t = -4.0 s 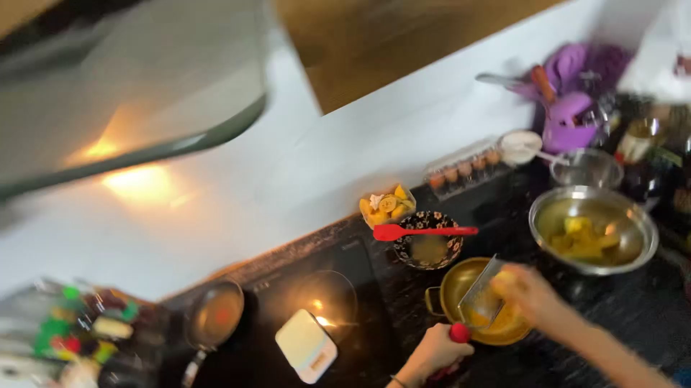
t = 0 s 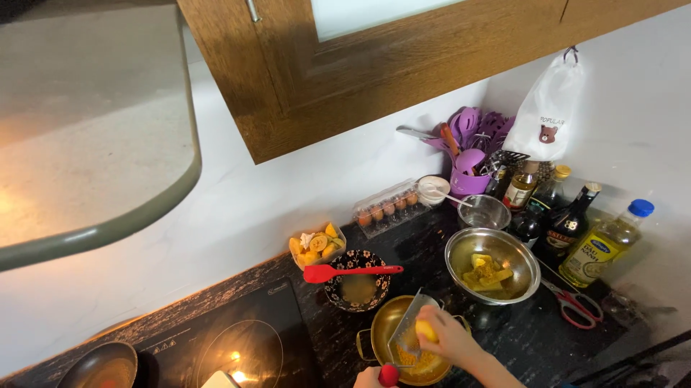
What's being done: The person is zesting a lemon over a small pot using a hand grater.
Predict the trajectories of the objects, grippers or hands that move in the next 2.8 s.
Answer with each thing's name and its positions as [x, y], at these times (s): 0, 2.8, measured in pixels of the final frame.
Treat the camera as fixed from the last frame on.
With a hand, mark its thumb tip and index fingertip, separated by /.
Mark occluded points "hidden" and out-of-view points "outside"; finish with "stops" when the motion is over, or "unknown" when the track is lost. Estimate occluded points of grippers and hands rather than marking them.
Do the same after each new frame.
pale yellow lemon: [426, 330] [424, 314]
right hand: [417, 345]/[417, 325] [429, 317]/[423, 300]

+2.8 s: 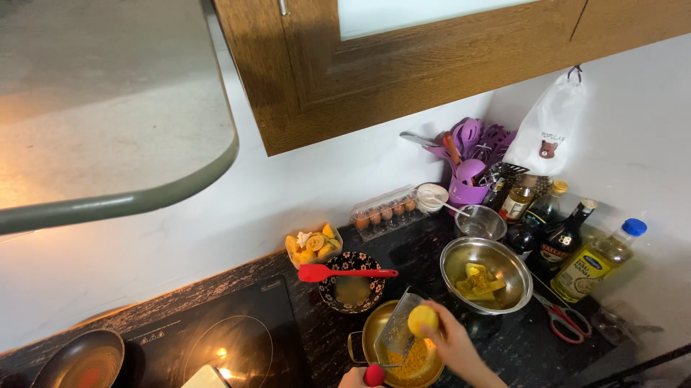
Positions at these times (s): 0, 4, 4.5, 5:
pale yellow lemon: [422, 320] [414, 324] [439, 312] [428, 326]
right hand: [427, 323]/[422, 307] [420, 343]/[403, 330] [458, 314]/[434, 311] [425, 335]/[433, 306]

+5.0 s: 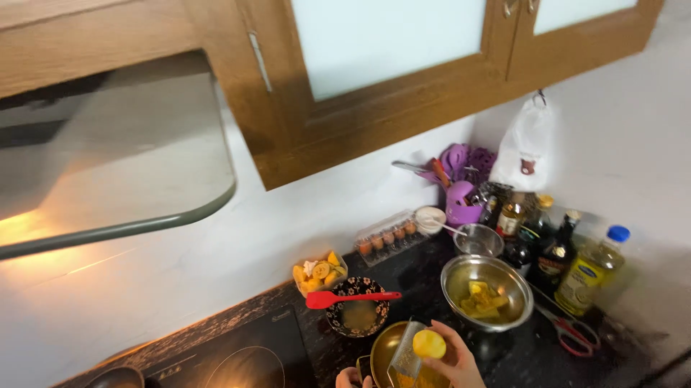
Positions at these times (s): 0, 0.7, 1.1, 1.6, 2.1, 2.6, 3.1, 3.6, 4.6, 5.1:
metal hand grater with red handle: [402, 358] [399, 365] [397, 370] [389, 361] [392, 367] [393, 370] [398, 377] [396, 373] [397, 378] [399, 373]
pale yellow lemon: [429, 344] [407, 357] [425, 357] [419, 338] [400, 354] [395, 356] [404, 342] [394, 357] [412, 335] [421, 333]
left hand: [366, 370]/[351, 369] [420, 366]/[400, 345] [375, 379]/[374, 357] outside outside outside outside outside outside outside
right hand: [427, 353]/[433, 323] [419, 362]/[410, 339] [438, 347]/[417, 355] [427, 328]/[414, 329] [405, 366]/[394, 344] [406, 363]/[385, 365] [413, 326]/[392, 324] [396, 366]/[385, 349] [420, 322]/[401, 329] [426, 313]/[406, 320]

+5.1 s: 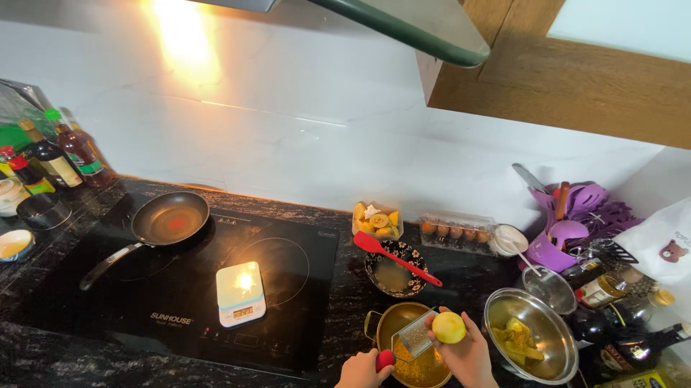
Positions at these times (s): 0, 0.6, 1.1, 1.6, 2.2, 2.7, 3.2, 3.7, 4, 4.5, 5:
metal hand grater with red handle: [410, 342] [429, 357] hidden hidden hidden hidden [405, 293] [405, 293] [405, 293] [418, 320] [436, 325]
pale yellow lemon: [448, 328] [464, 334] [489, 356] [454, 307] [441, 310] [429, 314] hidden hidden hidden hidden hidden
deep yellow lemon: hidden hidden [309, 219] [309, 219] [365, 256] [415, 290] [408, 322] [404, 354] [429, 330] [404, 325] [410, 323]
left hand: [392, 371]/[375, 363] [409, 366]/[389, 348] [413, 353]/[412, 328] [356, 356]/[349, 336] [356, 372]/[351, 355] [361, 364]/[355, 345] [385, 346]/[377, 332] [386, 351]/[384, 336] [375, 348]/[361, 337] [385, 355]/[370, 357] [382, 370]/[366, 372]
right hand: [464, 315]/[441, 309] [480, 316]/[453, 313] [480, 327]/[463, 329] [456, 291]/[453, 287] [416, 335]/[400, 309] [429, 285]/[417, 283] [417, 303]/[393, 323] [415, 337]/[398, 340] [443, 321]/[429, 318] [399, 333]/[403, 309] [408, 340]/[410, 320]

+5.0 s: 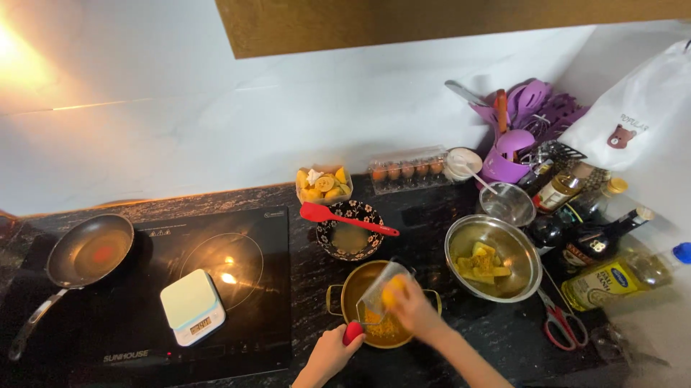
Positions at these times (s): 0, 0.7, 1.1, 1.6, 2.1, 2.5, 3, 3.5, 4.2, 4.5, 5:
metal hand grater with red handle: [374, 297] [376, 300] [378, 304] [379, 310] [381, 314] [384, 313] [387, 313] [395, 319] [393, 319] [393, 318] [400, 332]
deep yellow lemon: [394, 291] [384, 302] [407, 285] [408, 288] [399, 308] [400, 316] [396, 315] [430, 294] [391, 318] [387, 317] [426, 299]
left hand: [364, 339]/[348, 342] [367, 337]/[353, 340] [368, 345]/[355, 347] [370, 350]/[357, 353] [374, 353]/[359, 356] [376, 358]/[361, 360] [375, 355]/[360, 357] [374, 360]/[359, 362] [371, 358]/[356, 358] [372, 358]/[358, 357] [374, 361]/[357, 365]
right hand: [390, 308]/[390, 288] [380, 323]/[373, 297] [403, 297]/[399, 275] [417, 286]/[409, 270] [394, 320]/[402, 292] [394, 333]/[396, 306] [390, 333]/[393, 309] [421, 302]/[438, 282] [388, 341]/[391, 317] [385, 340]/[394, 314] [422, 306]/[432, 290]

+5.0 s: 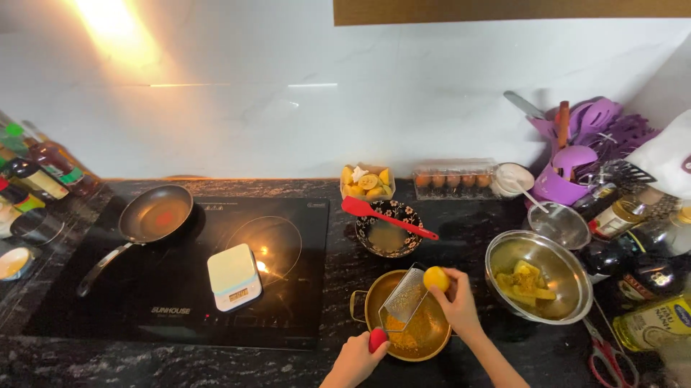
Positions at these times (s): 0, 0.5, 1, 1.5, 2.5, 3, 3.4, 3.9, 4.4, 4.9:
metal hand grater with red handle: [401, 305] [395, 304] [397, 309] [394, 302] [395, 303] [393, 298] [396, 301] [392, 295] [398, 286] [401, 301]
deep yellow lemon: [436, 280] [409, 299] [425, 283] [407, 298] [407, 301] [404, 300] [428, 280] [408, 297] [416, 283] [421, 286]
left hand: [387, 343]/[371, 348] [387, 344]/[371, 349] [386, 348]/[371, 349] [386, 344]/[372, 346] [388, 342]/[373, 346] [386, 340]/[371, 341] [385, 340]/[371, 344] [384, 339]/[368, 339] [390, 326]/[377, 327] [390, 343]/[373, 345]
right hand: [432, 287]/[442, 271] [407, 309]/[405, 285] [420, 296]/[416, 275] [403, 315]/[395, 294] [404, 318]/[404, 288] [402, 318]/[405, 292] [420, 290]/[431, 270] [404, 314]/[412, 289] [409, 291]/[424, 270] [436, 284]/[423, 274]

